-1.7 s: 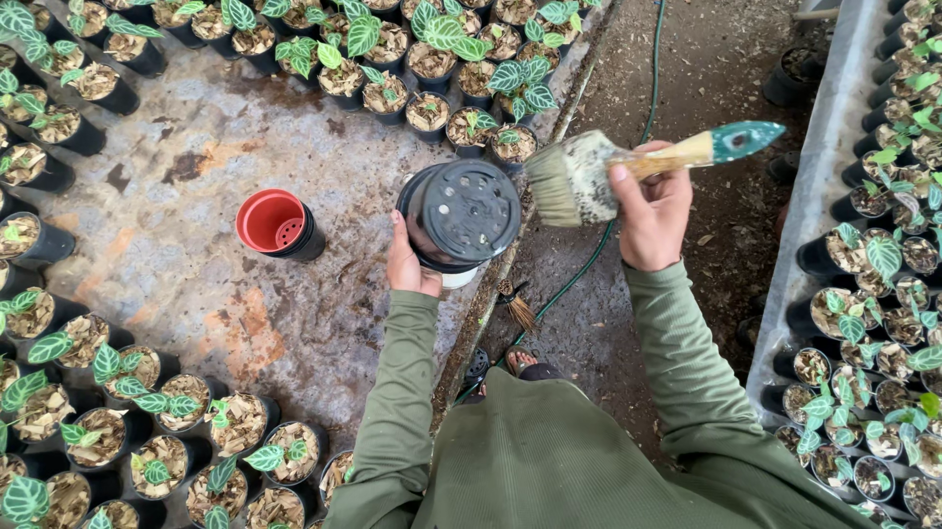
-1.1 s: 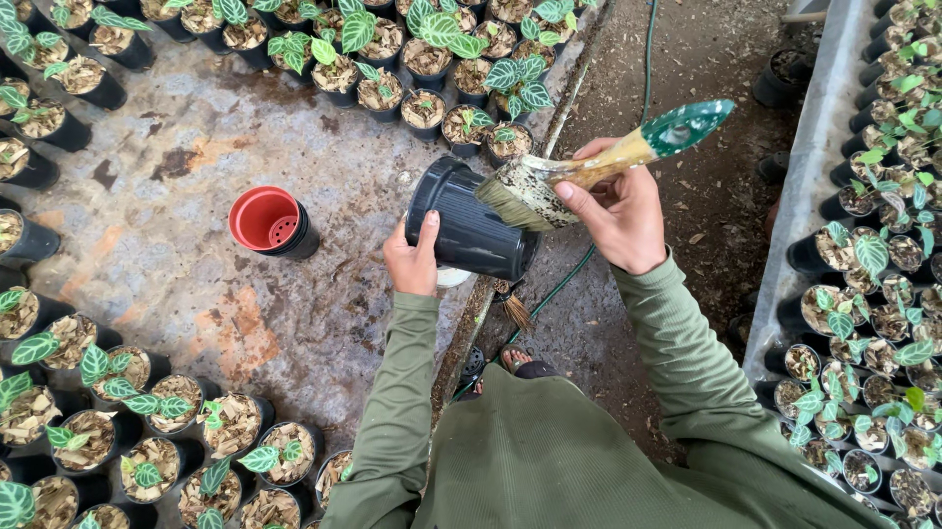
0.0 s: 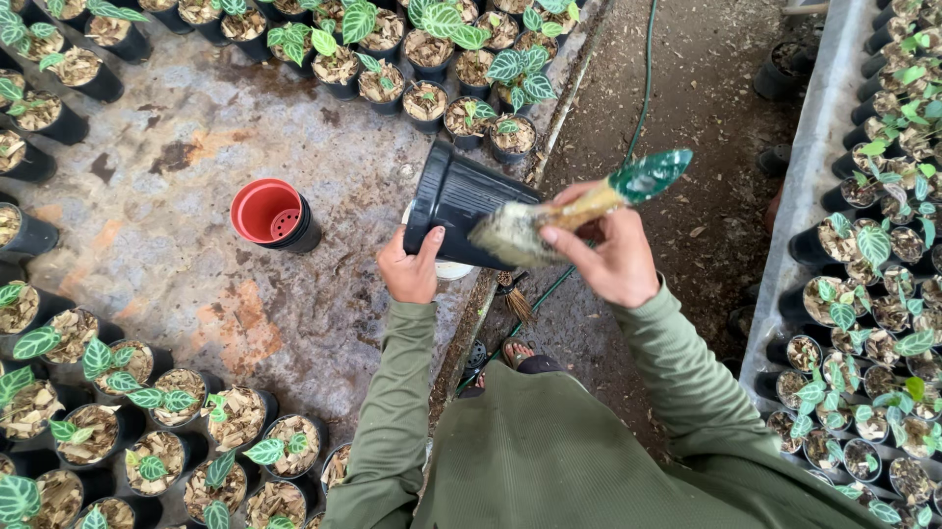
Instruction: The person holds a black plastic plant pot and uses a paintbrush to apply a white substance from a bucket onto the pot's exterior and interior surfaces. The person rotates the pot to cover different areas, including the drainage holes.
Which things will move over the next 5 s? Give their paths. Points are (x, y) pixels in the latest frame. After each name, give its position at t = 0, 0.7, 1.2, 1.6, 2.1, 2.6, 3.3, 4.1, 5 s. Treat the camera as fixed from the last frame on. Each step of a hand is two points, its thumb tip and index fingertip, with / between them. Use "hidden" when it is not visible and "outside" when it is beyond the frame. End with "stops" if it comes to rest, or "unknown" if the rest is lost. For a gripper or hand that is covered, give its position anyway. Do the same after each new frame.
black plastic plant pot: (471, 209) (471, 214) (474, 206) (469, 193) (471, 196) (470, 196) (530, 234) (642, 267) (548, 249)
paintbrush with green-tipped wooden handle: (580, 210) (606, 165) (653, 161) (655, 196) (630, 221) (601, 242) (655, 247) (734, 258) (801, 244)
left hand: (438, 228)/(431, 223) (467, 247)/(446, 250) (459, 233)/(443, 236) (440, 205)/(435, 202) (440, 201)/(442, 198) (421, 200)/(429, 196) (464, 231)/(449, 213) (565, 294)/(572, 248) (547, 301)/(554, 303)
right hand: (552, 234)/(563, 204) (591, 173)/(609, 151) (621, 168)/(641, 152) (622, 190)/(651, 174) (598, 221)/(625, 202) (575, 246)/(601, 226) (629, 249)/(647, 235) (706, 263)/(721, 252) (789, 249)/(795, 230)

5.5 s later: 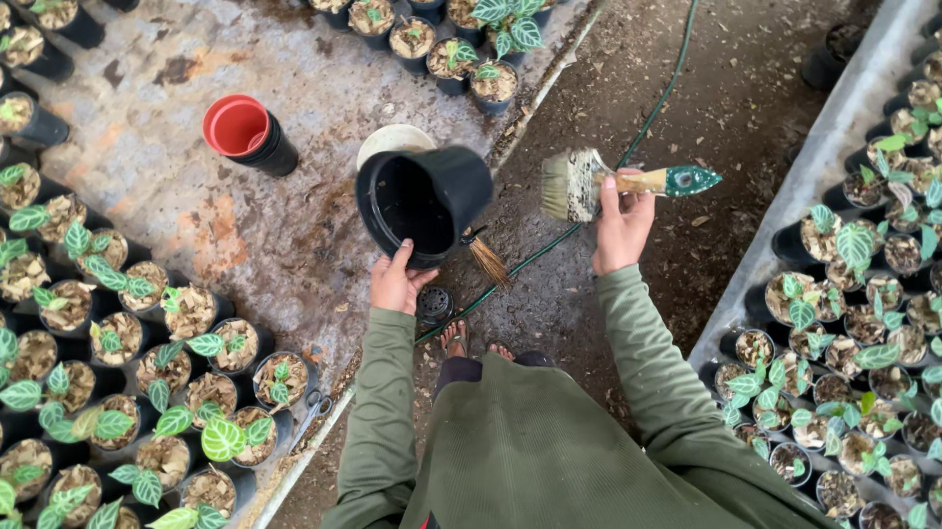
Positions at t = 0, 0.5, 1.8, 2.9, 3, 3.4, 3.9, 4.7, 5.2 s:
black plastic plant pot: (424, 203) (354, 223) (328, 198) (343, 119) (345, 120) (344, 120) (362, 128) (491, 201) (532, 244)
paintbrush with green-tipped wooden handle: (626, 184) (525, 166) (420, 172) (355, 116) (353, 117) (349, 107) (369, 111) (525, 198) (567, 228)
left hand: (406, 245)/(414, 248) (337, 258)/(315, 255) (332, 229)/(307, 223) (327, 161)/(326, 165) (325, 160)/(326, 165) (335, 155)/(328, 158) (331, 161)/(336, 162) (449, 204)/(445, 192) (494, 236)/(487, 235)
right hand: (610, 181)/(620, 171) (529, 158)/(523, 159) (418, 171)/(421, 164) (361, 104)/(366, 103) (357, 111)/(365, 106) (354, 113)/(355, 98) (377, 104)/(381, 102) (531, 190)/(537, 188) (573, 216)/(577, 211)

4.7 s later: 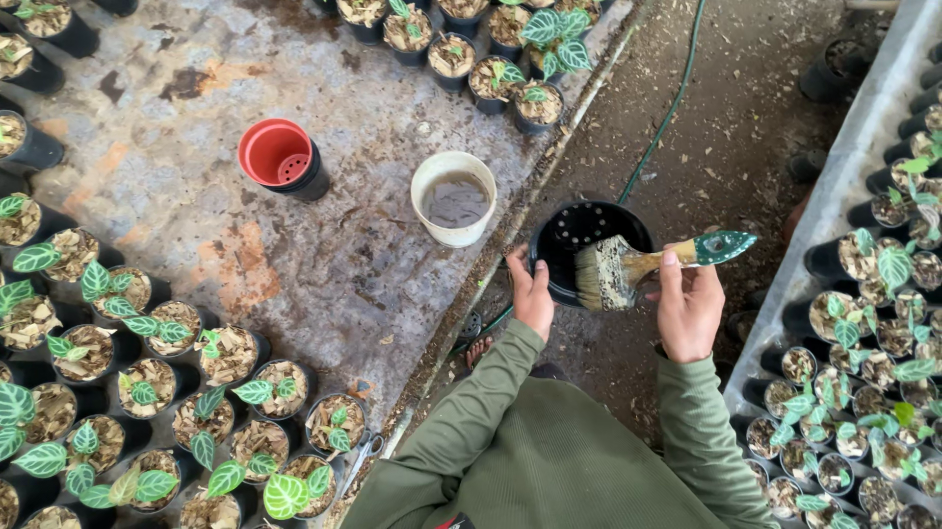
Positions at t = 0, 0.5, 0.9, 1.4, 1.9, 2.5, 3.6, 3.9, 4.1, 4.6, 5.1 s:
black plastic plant pot: (589, 253) (629, 294) (614, 317) (527, 312) (451, 334) (440, 328) (493, 242) (544, 243) (544, 248) (540, 240) (543, 236)
paintbrush with green-tipped wooden handle: (658, 262) (703, 292) (700, 329) (675, 286) (512, 212) (486, 207) (566, 239) (545, 246) (571, 244) (555, 263) (566, 270)
left hand: (540, 255)/(533, 242) (590, 289)/(575, 284) (578, 317)/(565, 291) (491, 319)/(479, 310) (419, 353)/(416, 327) (406, 338)/(402, 319) (477, 278)/(467, 244) (514, 287)/(507, 240) (512, 288)/(505, 240) (495, 242)/(493, 217) (495, 249)/(497, 219)
right hand: (670, 255)/(669, 250) (714, 281)/(711, 273) (708, 320)/(701, 303) (707, 279)/(692, 267) (521, 210)/(525, 196) (487, 206)/(494, 196) (607, 227)/(602, 228) (562, 243)/(572, 232) (598, 247)/(603, 242) (575, 258)/(588, 249) (588, 266)/(600, 258)

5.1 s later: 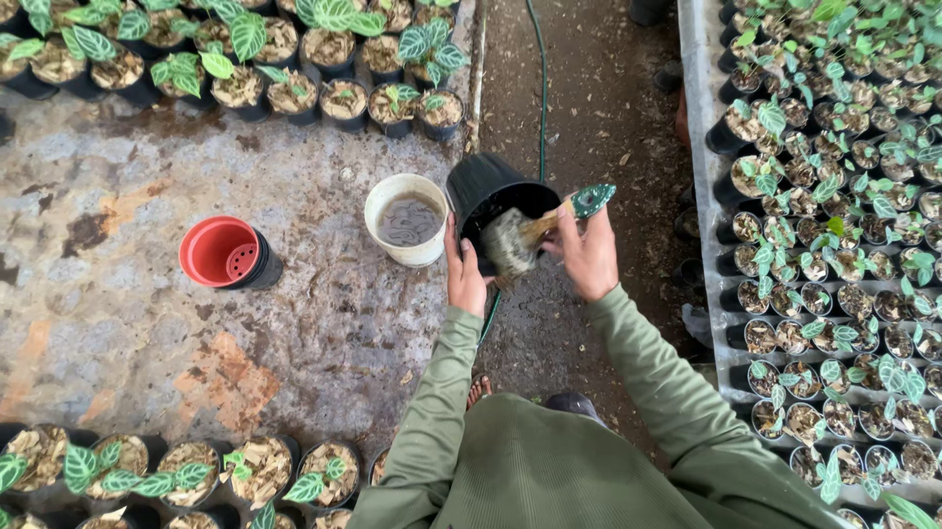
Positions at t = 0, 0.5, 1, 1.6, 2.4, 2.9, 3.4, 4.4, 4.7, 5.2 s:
black plastic plant pot: (500, 212) (492, 222) (494, 237) (505, 241) (523, 237) (538, 225) (533, 232) (476, 270) (440, 292) (441, 310)
paintbrush with green-tipped wooden handle: (542, 226) (532, 235) (551, 226) (571, 230) (599, 227) (572, 250) (603, 232) (527, 226) (490, 170) (425, 190)
left hand: (465, 244)/(451, 218) (462, 241)/(444, 214) (470, 248)/(451, 228) (478, 249)/(461, 228) (482, 247)/(474, 224) (491, 245)/(482, 218) (488, 256)/(476, 246) (443, 288)/(436, 274) (412, 315)/(403, 307) (424, 337)/(408, 339)
right hand: (560, 212)/(565, 201) (540, 227)/(546, 209) (561, 242)/(560, 223) (580, 248)/(582, 229) (623, 221)/(631, 207) (603, 237)/(606, 229) (639, 225)/(642, 212) (555, 204)/(550, 193) (514, 148)/(511, 143) (423, 182)/(425, 173)

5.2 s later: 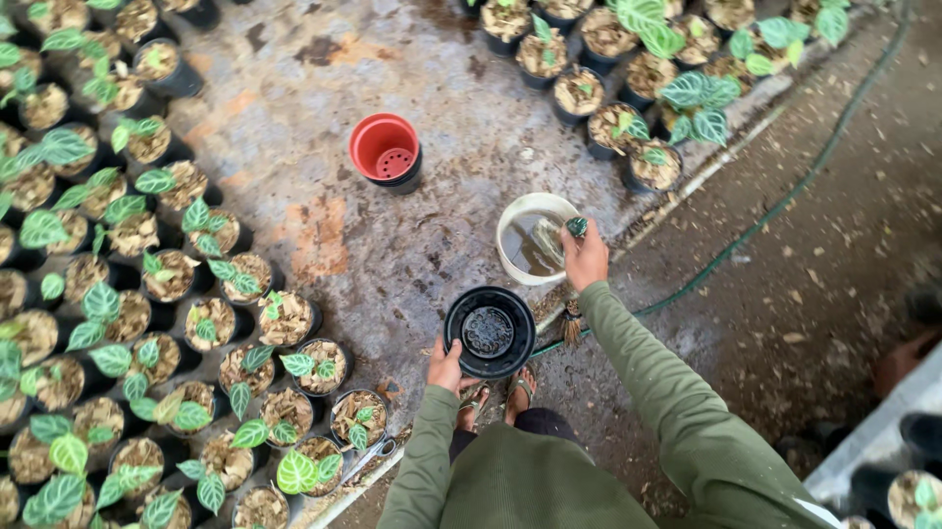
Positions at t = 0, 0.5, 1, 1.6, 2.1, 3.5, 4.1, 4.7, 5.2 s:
black plastic plant pot: (489, 332) (497, 339) (495, 343) (522, 336) (531, 343) (626, 406) (686, 419) (700, 448) (732, 488)
paintbrush with green-tipped wooden handle: (559, 238) (534, 245) (538, 242) (572, 227) (604, 300) (602, 424) (644, 462) outside outside
left hand: (456, 340)/(448, 328) (465, 352)/(456, 339) (463, 355)/(457, 343) (487, 329)/(483, 310) (504, 331)/(504, 316) (592, 385)/(600, 368) (627, 412)/(637, 387) (641, 427)/(653, 402) (672, 461)/(677, 415)
right hand: (563, 231)/(573, 225) (535, 242)/(536, 229) (538, 239)/(541, 225) (579, 227)/(582, 212) (622, 309)/(631, 293) outside outside outside outside

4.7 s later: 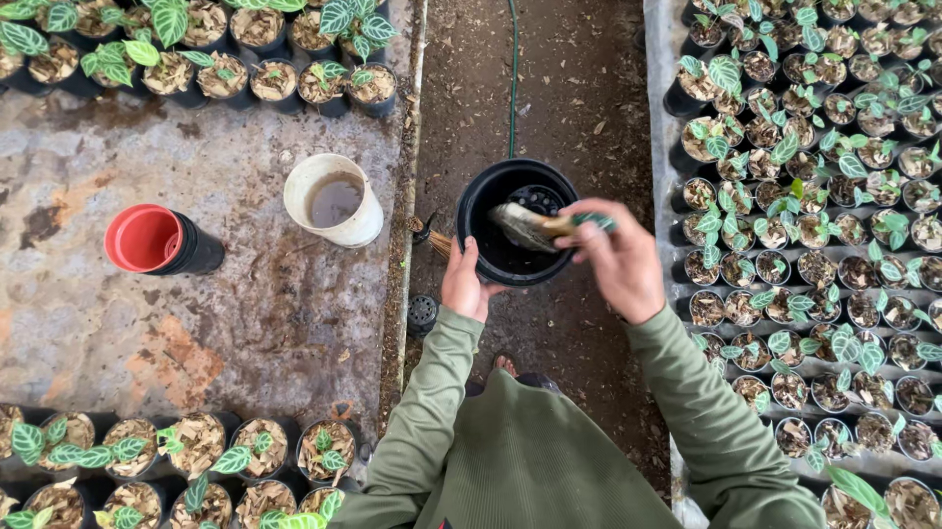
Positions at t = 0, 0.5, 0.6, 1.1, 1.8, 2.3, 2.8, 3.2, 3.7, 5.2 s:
black plastic plant pot: (518, 220) (543, 219) (544, 220) (529, 201) (509, 176) (490, 166) (441, 157) (427, 151) (410, 155) (402, 123)
paintbrush with green-tipped wooden handle: (551, 226) (559, 231) (555, 234) (599, 213) (590, 203) (545, 201) (482, 210) (457, 220) (456, 216) (454, 210)
left hand: (468, 242)/(470, 223) (491, 237)/(477, 209) (494, 227)/(488, 203) (480, 213)/(473, 180) (455, 199)/(456, 167) (426, 199)/(430, 165) (396, 193)/(389, 152) (391, 194)/(377, 153) (385, 213)/(372, 156) (371, 188)/(358, 129)
right hand: (583, 224)/(578, 202) (576, 223)/(563, 219) (570, 225)/(559, 222) (606, 218)/(609, 202) (600, 212)/(612, 196) (583, 205)/(589, 199) (490, 213)/(505, 199) (472, 219)/(485, 201) (453, 218)/(462, 203) (456, 216)/(465, 198)

